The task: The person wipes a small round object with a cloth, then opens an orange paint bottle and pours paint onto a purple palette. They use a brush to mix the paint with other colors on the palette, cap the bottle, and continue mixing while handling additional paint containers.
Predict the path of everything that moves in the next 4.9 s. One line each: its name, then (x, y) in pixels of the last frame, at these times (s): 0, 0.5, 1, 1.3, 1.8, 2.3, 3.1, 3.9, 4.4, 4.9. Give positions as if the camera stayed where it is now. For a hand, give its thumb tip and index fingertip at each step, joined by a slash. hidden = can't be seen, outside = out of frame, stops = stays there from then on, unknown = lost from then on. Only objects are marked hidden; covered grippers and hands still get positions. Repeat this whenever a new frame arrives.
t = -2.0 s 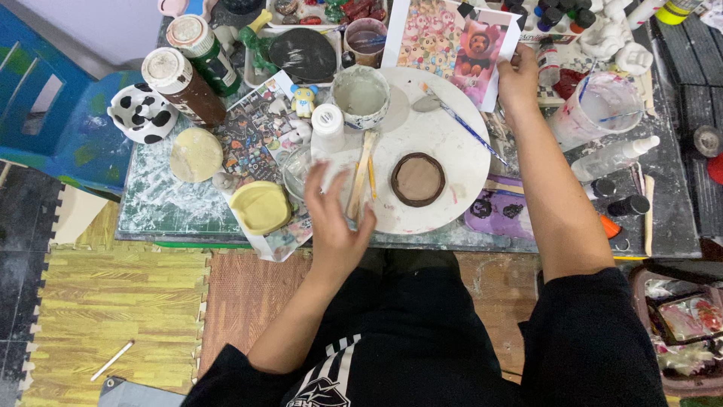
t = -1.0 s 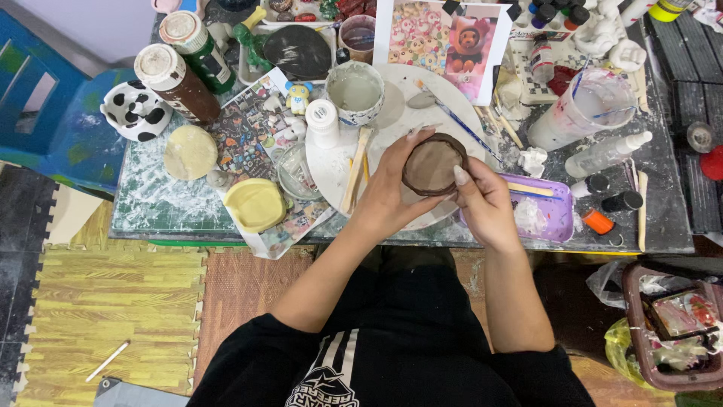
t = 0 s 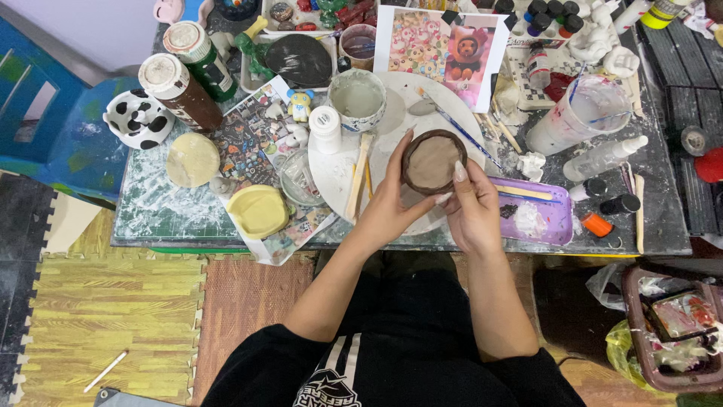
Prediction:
small round brown clay dish: (434, 162) (428, 172) (420, 175) (423, 173) (418, 167) (378, 170) (191, 204) (180, 216) (301, 211) (388, 210)
round pale yellow sponge: (193, 159) (193, 159) (193, 159) (193, 159) (193, 159) (193, 159) (193, 159) (176, 137) (362, 159) (444, 193)
crumpled white tissue: (531, 165) (531, 165) (531, 165) (532, 162) (534, 158) (530, 142) (508, 151) stops
left hand: (439, 199)/(408, 129) (414, 151)/(427, 137) (401, 144)/(430, 139) (393, 149)/(432, 134) (390, 145)/(424, 124) (340, 153)/(378, 125) (151, 217)/(160, 177) (144, 231)/(144, 196) (267, 212)/(293, 173) (358, 193)/(393, 166)
right hand: (462, 170)/(449, 154) (452, 172)/(443, 154) (442, 172)/(445, 156) (521, 157)/(524, 151) (528, 164)/(545, 159) (508, 149)/(526, 130) (262, 226)/(240, 182) (196, 142)/(204, 121) (372, 190)/(388, 177) (444, 216)/(477, 181)

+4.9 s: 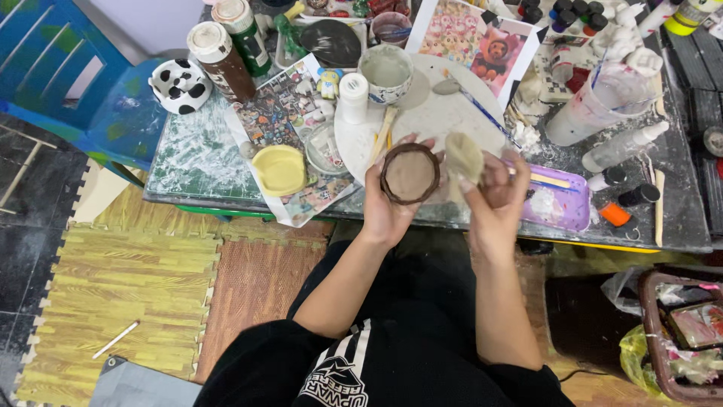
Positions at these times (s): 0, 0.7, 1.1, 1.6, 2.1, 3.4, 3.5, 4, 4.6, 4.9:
small round brown clay dish: (409, 174) (409, 167) (406, 167) (407, 169) (412, 171) (392, 162) (392, 161) (410, 174) (409, 158) (410, 177)
round pale yellow sponge: (463, 162) (416, 196) (404, 191) (424, 185) (438, 169) (445, 160) (446, 160) (411, 134) (372, 178) (404, 139)
left hand: (382, 157)/(416, 135) (382, 153)/(414, 131) (378, 151)/(411, 128) (380, 152)/(411, 129) (384, 156)/(421, 137) (362, 147)/(391, 122) (361, 147)/(390, 121) (393, 161)/(413, 166) (388, 157)/(405, 137) (387, 144)/(417, 124)
right hand: (461, 185)/(496, 153) (432, 207)/(426, 192) (420, 207)/(412, 195) (435, 200)/(425, 185) (448, 186)/(443, 173) (467, 180)/(469, 153) (473, 177)/(472, 162) (429, 175)/(429, 156) (424, 192)/(419, 181) (434, 177)/(429, 166)

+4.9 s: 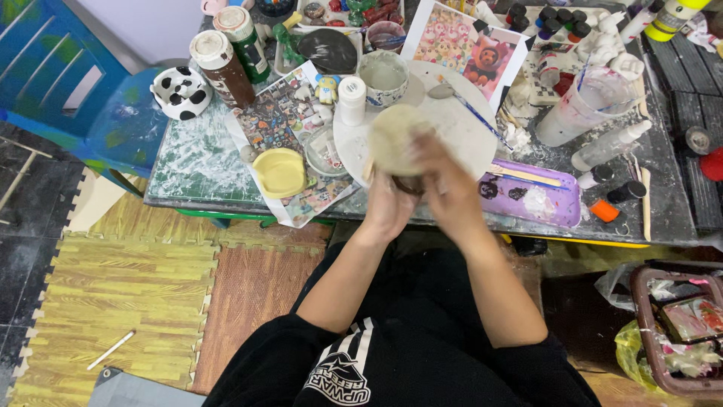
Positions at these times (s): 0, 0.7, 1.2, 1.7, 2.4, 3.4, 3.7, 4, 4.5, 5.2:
small round brown clay dish: (407, 177) (396, 155) (340, 155) (164, 169) (370, 163) (434, 153) (419, 150) (413, 154) (412, 160) (416, 151)
round pale yellow sponge: (401, 139) (418, 170) (434, 134) (232, 116) (221, 130) stops
crumpled white tissue: (516, 138) (516, 138) (516, 138) (516, 138) (516, 138) (453, 155) (434, 163) (436, 162) (439, 152) (398, 167)
left hand: (385, 146)/(413, 126) (372, 134)/(388, 112) (299, 145)/(331, 103) (163, 164)/(147, 145) (334, 145)/(370, 125) (415, 131)/(434, 107) (390, 129)/(418, 105) (383, 134)/(412, 109) (385, 139)/(415, 116) (389, 138)/(419, 117)
right hand: (430, 177)/(425, 166) (444, 198)/(444, 185) (458, 155)/(460, 145) (252, 147)/(234, 131) (548, 145)/(550, 125) (449, 156)/(446, 139) (430, 177)/(430, 158) (428, 179)/(440, 146) (430, 154)/(436, 136) (401, 181)/(399, 165)

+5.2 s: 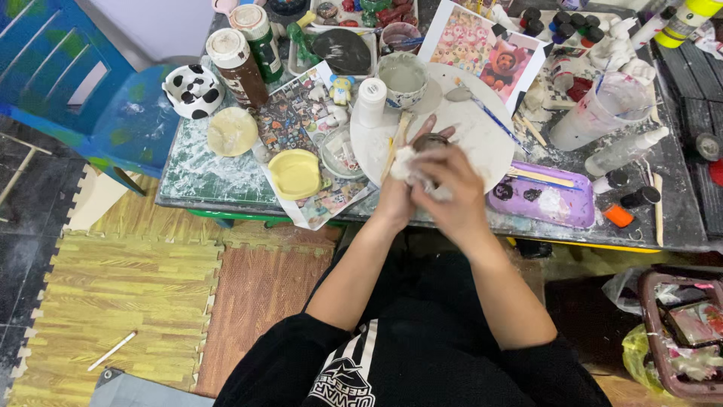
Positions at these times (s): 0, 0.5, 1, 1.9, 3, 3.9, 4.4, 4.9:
small round brown clay dish: (430, 153) (431, 165) (454, 146) (442, 141) (431, 173) (423, 168) (409, 167) (409, 167)
crumpled white tissue: (413, 168) (450, 138) (569, 144) (528, 127) (521, 145) stops
left hand: (404, 139)/(434, 118) (411, 136)/(438, 121) (463, 164)/(477, 131) (427, 113)/(461, 105) (414, 161)/(421, 138) (419, 193)/(426, 164) (450, 201)/(451, 168) (459, 206)/(448, 156)
right hand: (416, 183)/(416, 166) (454, 158)/(452, 140) (573, 154)/(584, 143) (540, 130)/(540, 113) (423, 202)/(463, 141) (440, 192)/(460, 155) (601, 214)/(626, 205) (605, 237)/(625, 223)

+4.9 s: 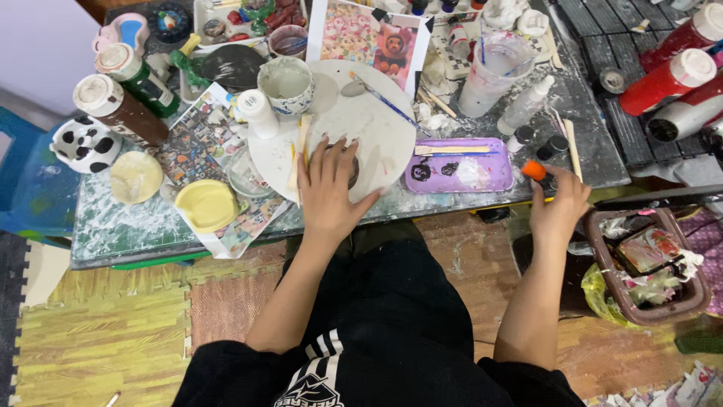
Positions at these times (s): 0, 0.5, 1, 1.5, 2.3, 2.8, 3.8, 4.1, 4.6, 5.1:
small orange paint bottle: (533, 171) (437, 163) (368, 144) (359, 139) (391, 141) (368, 117) (372, 137) (370, 140) (369, 139) (374, 144)
black bottle cap: (549, 181) (456, 163) (375, 124) (370, 116) (408, 118) (509, 119) hidden hidden hidden hidden
flat wooden sculpting tool: (452, 149) (452, 149) (452, 149) (452, 149) (452, 149) (452, 149) (447, 143) (445, 143) (450, 140) (457, 133)
left hand: (378, 191)/(351, 146) (390, 182)/(378, 137) (387, 167)/(374, 145) (382, 167)/(365, 183) (412, 148)/(388, 163) (372, 124)/(392, 133) (376, 154)/(368, 126) (374, 155)/(365, 128) (374, 155)/(364, 128) (376, 158)/(371, 129)
right hand: (534, 187)/(547, 170) (455, 165)/(454, 154) (374, 140)/(377, 124) (393, 152)/(378, 133) (427, 149)/(427, 130) (507, 144)/(524, 116) (472, 158)/(469, 148) (465, 152)/(460, 143) (475, 147)/(473, 139) (489, 147)/(484, 137)

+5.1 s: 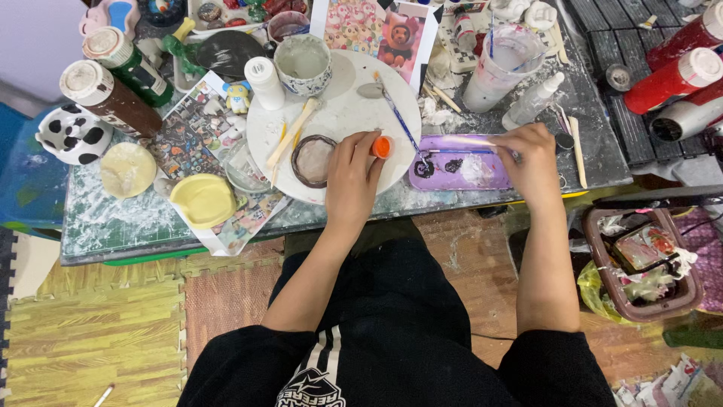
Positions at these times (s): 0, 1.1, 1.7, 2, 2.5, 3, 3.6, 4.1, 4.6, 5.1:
printed sheet with pink doll pictures: (375, 33) (344, 24) (317, 15) (316, 23) stops
small orange paint bottle: (381, 148) (382, 155) (382, 155) (381, 156) (381, 152) (378, 152) (388, 154) (420, 158) stops
flat wooden sculpting tool: (470, 140) (420, 149) stops
long blue paintbrush: (399, 116) (399, 116) (399, 116) (399, 116) (399, 116) (406, 108) (579, 132) (525, 198) (511, 184) (532, 176)
left hand: (381, 161)/(377, 131) (384, 169)/(379, 140) (386, 168)/(380, 139) (386, 167)/(379, 138) (385, 165)/(376, 137) (382, 165)/(372, 138) (387, 168)/(383, 140) (416, 174)/(420, 145) stops
right hand: (496, 150)/(491, 139) (417, 72)/(403, 61) (396, 60)/(377, 47) (401, 51)/(387, 49) (461, 31)/(455, 17) (409, 128)/(416, 109) (524, 133)/(508, 132) (499, 183)/(504, 185) (486, 170)/(488, 174) (528, 172)/(522, 173)

